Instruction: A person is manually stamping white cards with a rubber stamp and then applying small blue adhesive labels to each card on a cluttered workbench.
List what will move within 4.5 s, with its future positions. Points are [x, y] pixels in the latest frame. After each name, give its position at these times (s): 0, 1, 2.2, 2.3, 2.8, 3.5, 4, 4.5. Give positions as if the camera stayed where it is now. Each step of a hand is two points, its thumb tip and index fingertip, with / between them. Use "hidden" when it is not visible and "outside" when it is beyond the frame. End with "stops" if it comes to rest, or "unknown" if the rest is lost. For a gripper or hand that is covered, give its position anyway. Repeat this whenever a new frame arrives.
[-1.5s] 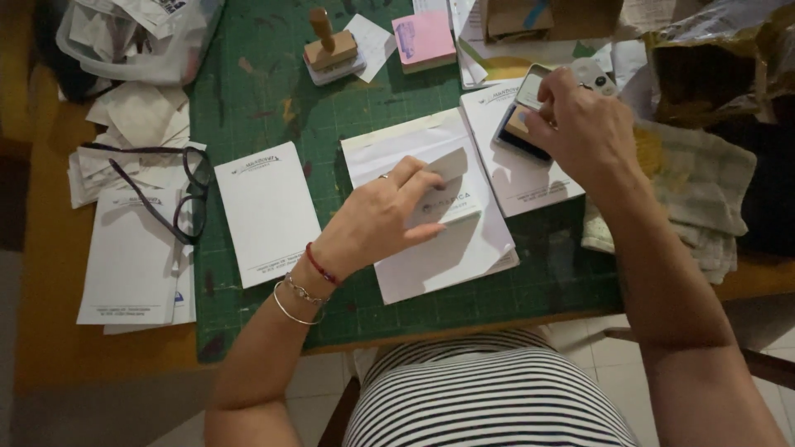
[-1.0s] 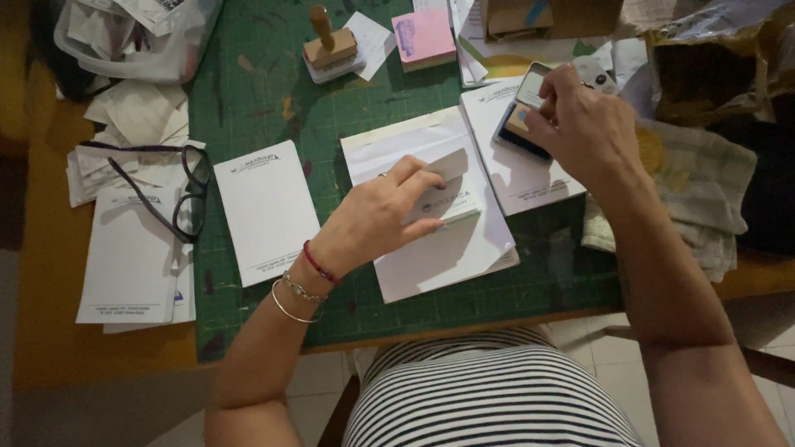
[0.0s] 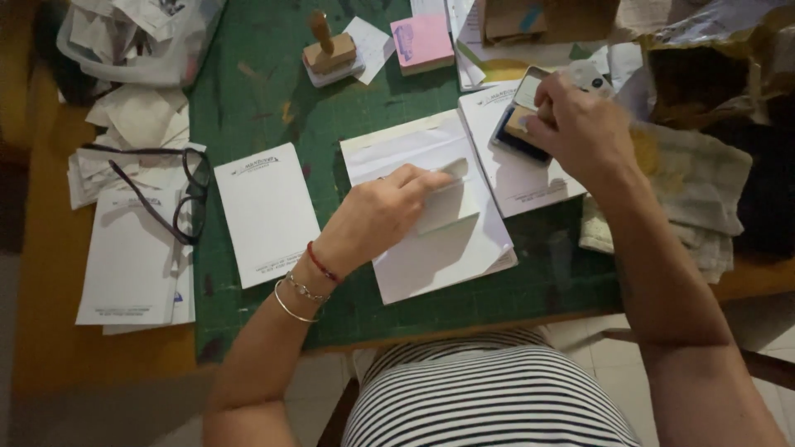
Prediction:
wooden rubber stamp: [524, 123] [506, 155] [439, 217] [439, 218] [501, 168] [517, 125] stops
small notepad with white and light blue sheets: [445, 199] [442, 200] [428, 195] [428, 196] [440, 195] stops
left hand: [417, 193]/[447, 179] [420, 199]/[439, 188] [422, 203]/[440, 183] [421, 200]/[439, 185] [418, 190]/[436, 182] [423, 199]/[433, 198] [429, 235]/[441, 192] [421, 203]/[441, 192]
right hand: [528, 118]/[543, 105] [507, 162]/[542, 121] [446, 220]/[436, 195] [446, 216]/[434, 196] [514, 155]/[521, 127] [522, 116]/[540, 101] [524, 117]/[541, 101] [530, 112]/[550, 100]

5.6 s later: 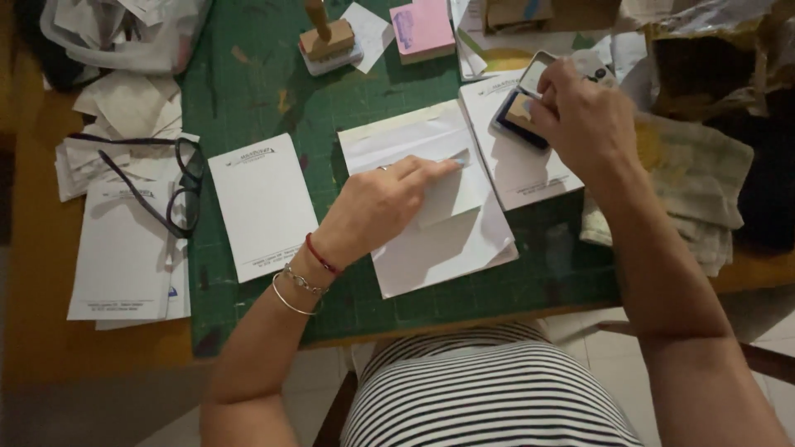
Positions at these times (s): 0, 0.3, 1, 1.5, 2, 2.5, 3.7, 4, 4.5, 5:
wooden rubber stamp: [522, 113] [530, 107] [434, 204] [432, 205] [504, 174] [527, 105] stops
small notepad with white and light blue sheets: [446, 190] [445, 192] [427, 189] [424, 189] [446, 186] [451, 191] stops
left hand: [418, 182]/[451, 164] [420, 178]/[433, 139] [420, 172]/[435, 135] [424, 174]/[439, 142] [417, 175]/[433, 145] [433, 183]/[436, 183] [439, 202]/[442, 195] [443, 220]/[442, 195] stops
right hand: [532, 100]/[548, 88] [543, 94]/[563, 76] [444, 199]/[451, 185] [436, 202]/[444, 188] [527, 148]/[532, 130] [539, 92]/[561, 78] [530, 99]/[551, 79] [531, 100]/[550, 80] [534, 95]/[553, 78] [527, 99]/[544, 82]

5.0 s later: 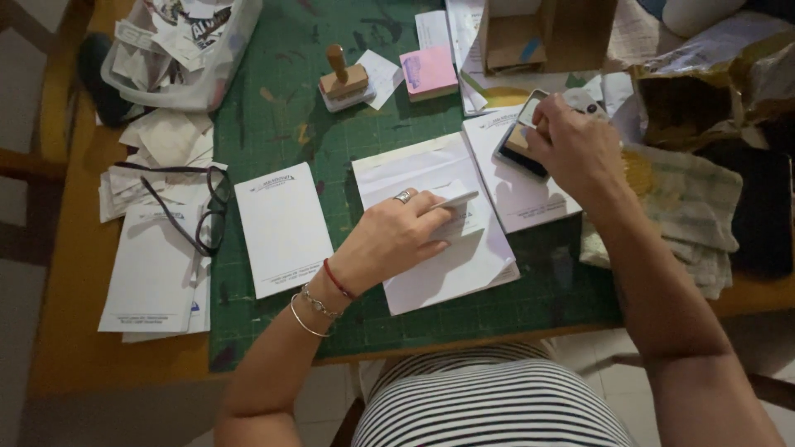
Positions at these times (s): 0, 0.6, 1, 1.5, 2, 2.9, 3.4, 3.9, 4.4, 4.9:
wooden rubber stamp: [520, 138] [521, 140] [525, 134] [519, 141] [519, 140] [519, 142] [520, 141] [524, 139] [519, 145] [538, 132]
left hand: [443, 244]/[448, 218] [444, 229]/[446, 220] [438, 221]/[450, 208] [433, 217]/[460, 202] [436, 220]/[459, 202] [435, 216]/[456, 200] [434, 218]/[458, 201] [435, 216]/[456, 199] [434, 213]/[457, 197] [427, 205]/[446, 187]
right hand: [524, 133]/[540, 118] [528, 133]/[541, 120] [533, 132]/[550, 114] [526, 133]/[539, 118] [523, 133]/[538, 118] [524, 137]/[539, 120] [527, 134]/[538, 117] [533, 136]/[549, 116] [519, 144]/[540, 127] [566, 120]/[587, 106]

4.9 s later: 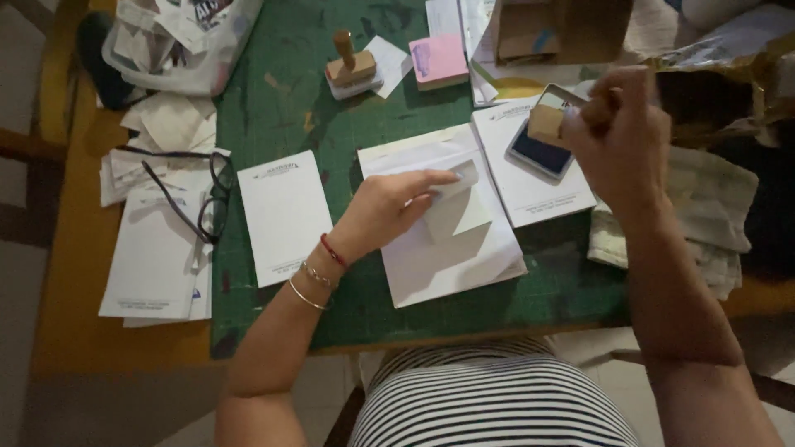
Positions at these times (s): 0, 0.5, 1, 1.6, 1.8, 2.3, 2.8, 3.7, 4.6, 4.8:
wooden rubber stamp: [549, 124] [452, 214] [447, 217] [529, 149] [538, 132] [531, 136] [519, 131] [515, 133] [452, 222] [449, 223]
small notepad with white and light blue sheets: [456, 205] [440, 200] [436, 203] [457, 204] [462, 207] [465, 208] [465, 207] [463, 208] [441, 208] [440, 207]
open ink pad tin: [547, 139] [547, 139] [547, 139] [547, 139] [547, 139] [547, 139] [535, 115] [521, 120] stops
left hand: [433, 197]/[453, 180] [426, 188]/[452, 163] [430, 191]/[454, 163] [431, 199]/[455, 178] [447, 211]/[463, 198] [456, 218]/[445, 217] [450, 241]/[448, 212] [445, 214]/[457, 201] [438, 198]/[450, 194] [437, 195]/[453, 189]
right hand: [578, 112]/[601, 98] [465, 211]/[462, 192] [452, 218]/[458, 201] [556, 135]/[568, 125] [554, 118]/[572, 108] [540, 129]/[555, 118] [526, 121]/[538, 111] [523, 127]/[532, 107] [460, 217]/[459, 205] [455, 219]/[453, 204]

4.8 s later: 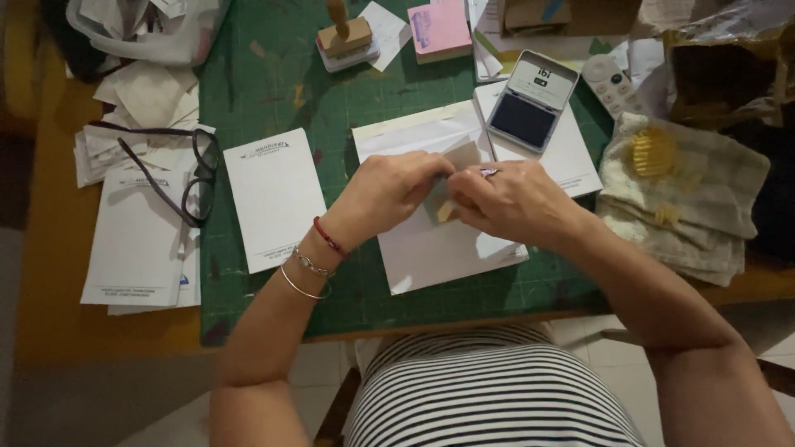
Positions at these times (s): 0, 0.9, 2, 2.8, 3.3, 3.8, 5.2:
wooden rubber stamp: [450, 207] [505, 174] [512, 112] [514, 115] [513, 115] [516, 109] [490, 182]
small notepad with white and light blue sheets: [440, 190] [457, 189] [458, 191] [459, 192] [458, 192] [459, 191] [452, 192]
left hand: [437, 178]/[454, 171] [433, 183]/[450, 181] [443, 192]/[455, 190] [439, 193]/[455, 188] [438, 192]/[453, 189] [437, 192]/[453, 189] [431, 185]/[457, 176]
right hand: [456, 203]/[454, 187] [528, 161]/[530, 145] [526, 107]/[538, 92] [526, 110]/[539, 71] [518, 119]/[527, 85] [522, 111]/[534, 79] [511, 176]/[513, 151]

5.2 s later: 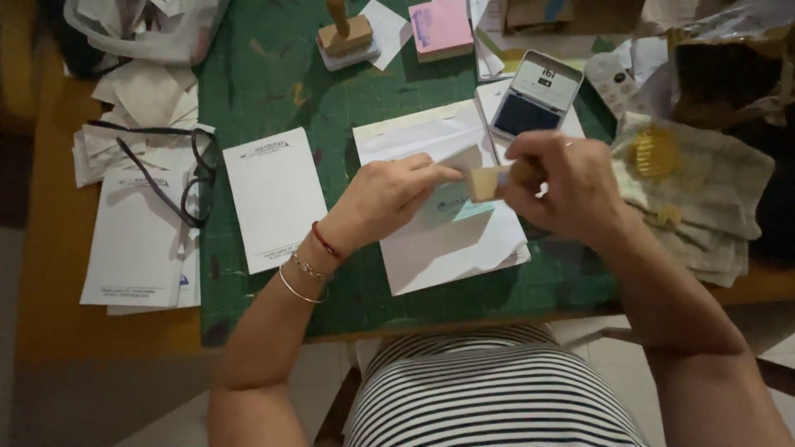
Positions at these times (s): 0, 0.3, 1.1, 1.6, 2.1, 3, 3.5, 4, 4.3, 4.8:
wooden rubber stamp: [492, 183] [504, 173] [507, 170] [457, 205] [448, 206] [537, 106] [518, 109] stops
left hand: [432, 185]/[459, 176] [453, 227]/[464, 186] [442, 217]/[460, 182] [433, 181]/[466, 147] [432, 178]/[462, 143] [437, 188]/[450, 190] [451, 222]/[450, 193] [447, 229]/[453, 186] [444, 224]/[455, 186] [442, 199]/[454, 185]
right hand: [513, 176]/[515, 151] [529, 163]/[529, 144] [535, 154]/[538, 141] [468, 195]/[468, 184] [452, 209]/[450, 190] [558, 92]/[576, 78] [528, 100]/[545, 86] stops

